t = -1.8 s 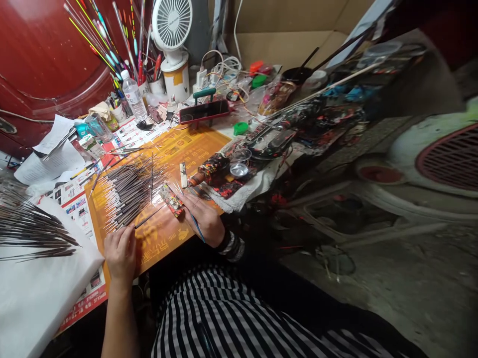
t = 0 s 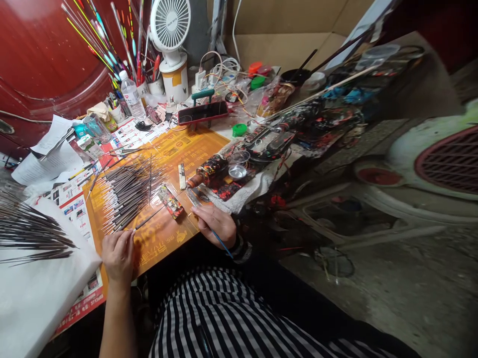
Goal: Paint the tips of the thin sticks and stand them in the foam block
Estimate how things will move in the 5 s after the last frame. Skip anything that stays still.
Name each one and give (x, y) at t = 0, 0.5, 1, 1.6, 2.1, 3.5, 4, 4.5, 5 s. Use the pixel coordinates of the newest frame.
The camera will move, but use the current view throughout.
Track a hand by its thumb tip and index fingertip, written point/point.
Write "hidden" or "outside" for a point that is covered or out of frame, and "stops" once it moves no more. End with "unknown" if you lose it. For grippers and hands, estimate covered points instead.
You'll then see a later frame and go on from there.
thin blue-handled paintbrush: (211, 227) (191, 239) (190, 238) (190, 238) (188, 242) (168, 269) stops
thin dark stick with white tip: (149, 218) (148, 220) (148, 220) (148, 220) (148, 221) (143, 229) stops
right hand: (198, 220)/(193, 209) (183, 232)/(175, 224) (181, 231)/(175, 223) (182, 231)/(173, 222) (180, 236)/(173, 228) (161, 260)/(147, 256) stops

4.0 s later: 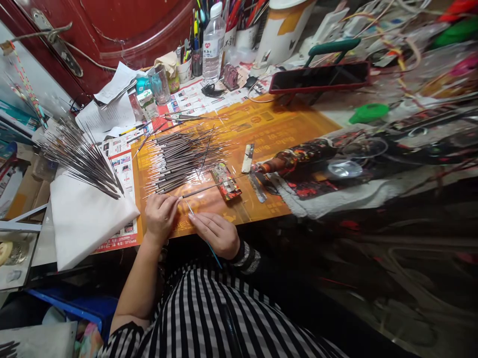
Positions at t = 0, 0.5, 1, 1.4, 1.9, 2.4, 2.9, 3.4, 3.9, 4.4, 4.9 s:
thin blue-handled paintbrush: (205, 237) (205, 236) (204, 235) (204, 235) (211, 246) (211, 248) (211, 247) (211, 242) (215, 251) (214, 250) (214, 246)
thin dark stick with white tip: (198, 191) (198, 191) (198, 191) (198, 191) (178, 200) (88, 192) (91, 196) (87, 193) (95, 196) stops
left hand: (178, 201)/(180, 198) (178, 201)/(179, 199) (177, 202)/(180, 199) (178, 202)/(179, 199) (159, 213)/(160, 208) (109, 202)/(111, 203) (110, 202)/(113, 203) (160, 200)/(163, 198) (110, 206)/(112, 204) (111, 200)/(113, 201) (109, 202)/(112, 204)
right hand: (199, 227)/(189, 217) (198, 227)/(189, 218) (199, 227)/(189, 217) (198, 228)/(190, 218) (201, 235)/(193, 229) (200, 235)/(193, 233) (200, 235)/(193, 230) (202, 233)/(192, 224) (202, 236)/(196, 235) (203, 237)/(195, 233) (203, 234)/(194, 229)

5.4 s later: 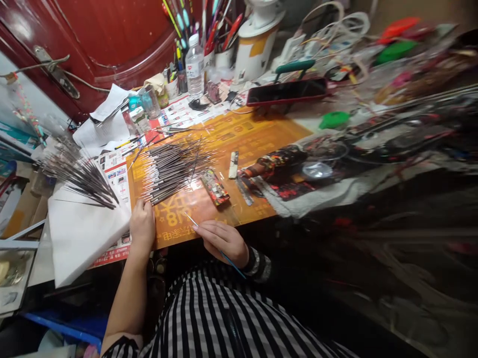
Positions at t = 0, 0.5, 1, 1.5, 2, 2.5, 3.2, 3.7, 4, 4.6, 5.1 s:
thin blue-handled paintbrush: (219, 249) (255, 220) (260, 215) (240, 197) (242, 196) (269, 211) (266, 209) (267, 209) (245, 223) (232, 224) (233, 223)
thin dark stick with white tip: hidden (174, 194) (173, 190) (187, 193) (185, 192) (186, 192) (187, 192) (187, 192) (188, 193) stops
left hand: (151, 206)/(152, 208) (160, 206)/(159, 205) (160, 205)/(161, 203) (167, 204)/(171, 200) (165, 205)/(168, 198) (166, 205)/(169, 200) (167, 205)/(170, 200) stops
right hand: (205, 236)/(195, 227) (240, 214)/(239, 200) (246, 207)/(245, 192) (235, 195)/(235, 175) (237, 193)/(239, 173) (254, 202)/(254, 187) (253, 202)/(252, 187) (255, 202)/(255, 187) (232, 216)/(230, 203) (223, 215)/(219, 203) (222, 215)/(218, 203)

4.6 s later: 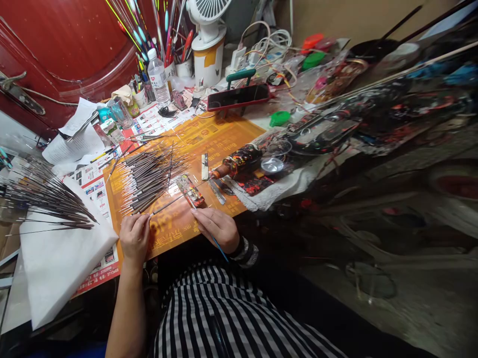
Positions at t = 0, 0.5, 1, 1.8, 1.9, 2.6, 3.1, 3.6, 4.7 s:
thin blue-handled paintbrush: (207, 230) (208, 229) (208, 230) (184, 253) (182, 254) (179, 253) (178, 253) (177, 252) (187, 262)
left hand: (148, 221)/(150, 216) (148, 221)/(150, 215) (148, 221)/(150, 215) (149, 222)/(152, 218) (150, 222)/(153, 219) (151, 223)/(153, 220) (151, 223)/(153, 220) (151, 223)/(153, 220) (145, 231)/(148, 225)
right hand: (199, 221)/(192, 211) (199, 222)/(191, 212) (198, 221)/(191, 212) (178, 244)/(166, 236) (175, 245)/(164, 237) (176, 244)/(161, 237) (175, 244)/(161, 237) (175, 246)/(160, 238) (179, 253)/(166, 249)

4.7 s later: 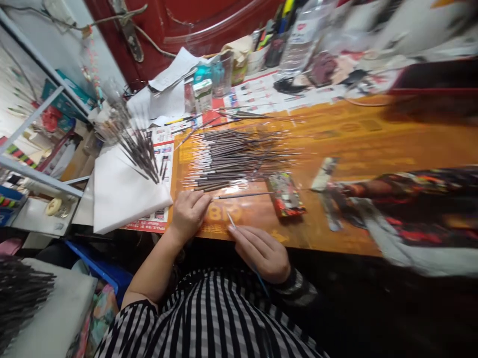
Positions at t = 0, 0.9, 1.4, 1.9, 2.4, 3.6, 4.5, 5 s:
thin blue-handled paintbrush: (248, 254) (248, 261) (248, 264) (247, 261) (251, 257) hidden outside hidden
thin dark stick with white tip: (240, 195) (140, 173) (138, 169) (137, 168) hidden hidden hidden hidden
white foam block: (125, 191) (125, 191) (125, 191) (125, 191) (123, 190) (141, 175) stops
left hand: (207, 202)/(212, 198) (152, 189)/(154, 192) (147, 186)/(151, 186) (147, 185)/(151, 185) (149, 207)/(144, 192) (213, 183)/(209, 179) (208, 184)/(202, 182) (207, 185)/(203, 180)
right hand: (236, 241)/(231, 230) (235, 243)/(230, 238) (235, 243)/(229, 240) (235, 242)/(230, 238) (236, 240)/(233, 231) unknown

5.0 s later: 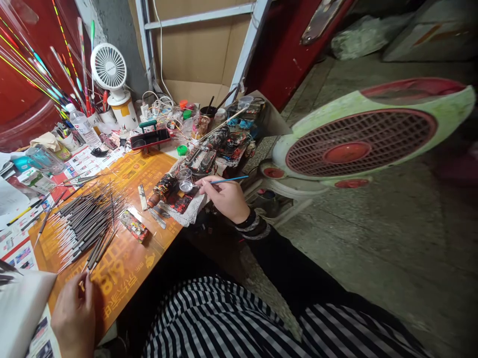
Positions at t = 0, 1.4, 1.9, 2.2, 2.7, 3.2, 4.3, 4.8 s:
thin blue-handled paintbrush: (222, 181) (173, 245) (152, 237) (154, 238) (172, 242) (171, 241) (158, 268) (158, 266)
thin dark stick with white tip: (102, 252) (108, 258) (110, 255) (111, 256) stops
left hand: (89, 277)/(85, 273) (90, 286)/(91, 277) (90, 285)/(93, 274) (92, 284)/(95, 273) (94, 283)/(95, 274) stops
right hand: (202, 180)/(197, 186) (163, 240)/(151, 233) (151, 236)/(139, 222) (154, 236)/(143, 224) (164, 239)/(154, 230) (164, 238)/(154, 227) (150, 260)/(139, 254) (150, 260)/(139, 254)

